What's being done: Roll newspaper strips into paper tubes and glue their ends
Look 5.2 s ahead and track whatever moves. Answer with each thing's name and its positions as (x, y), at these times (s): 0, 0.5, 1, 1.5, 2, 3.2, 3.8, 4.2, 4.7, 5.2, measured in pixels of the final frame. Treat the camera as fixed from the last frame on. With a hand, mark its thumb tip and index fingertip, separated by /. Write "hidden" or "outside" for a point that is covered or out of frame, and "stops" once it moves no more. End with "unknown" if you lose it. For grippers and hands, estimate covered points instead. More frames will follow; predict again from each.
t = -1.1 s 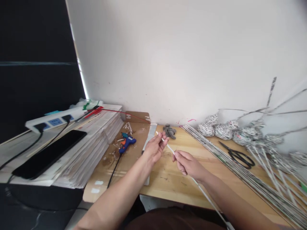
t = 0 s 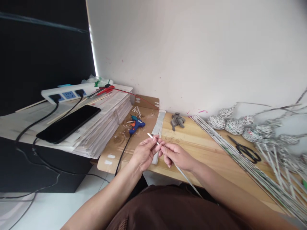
rolled newspaper tube: (177, 167) (175, 169) (171, 169) (165, 169) (157, 166) (149, 164) (149, 165) (148, 165) (149, 163) (150, 163)
blue hot glue gun: (138, 124) (138, 124) (138, 124) (138, 124) (138, 124) (135, 122) (135, 123) (144, 118) (152, 131) (153, 135)
left hand: (156, 139)/(158, 137) (151, 139)/(154, 137) (148, 141)/(149, 138) (145, 143)/(145, 139) (140, 142)/(139, 138) (125, 143)/(123, 143) (125, 143)/(124, 142) (125, 143)/(125, 142) (127, 138)/(127, 136) (129, 137)/(129, 135)
right hand: (162, 147)/(161, 155) (159, 148)/(160, 159) (155, 150)/(155, 161) (149, 149)/(150, 158) (141, 141)/(141, 141) (129, 126)/(132, 127) (130, 125)/(136, 130) (136, 125)/(138, 126) (148, 136)/(145, 141) (148, 145)/(150, 151)

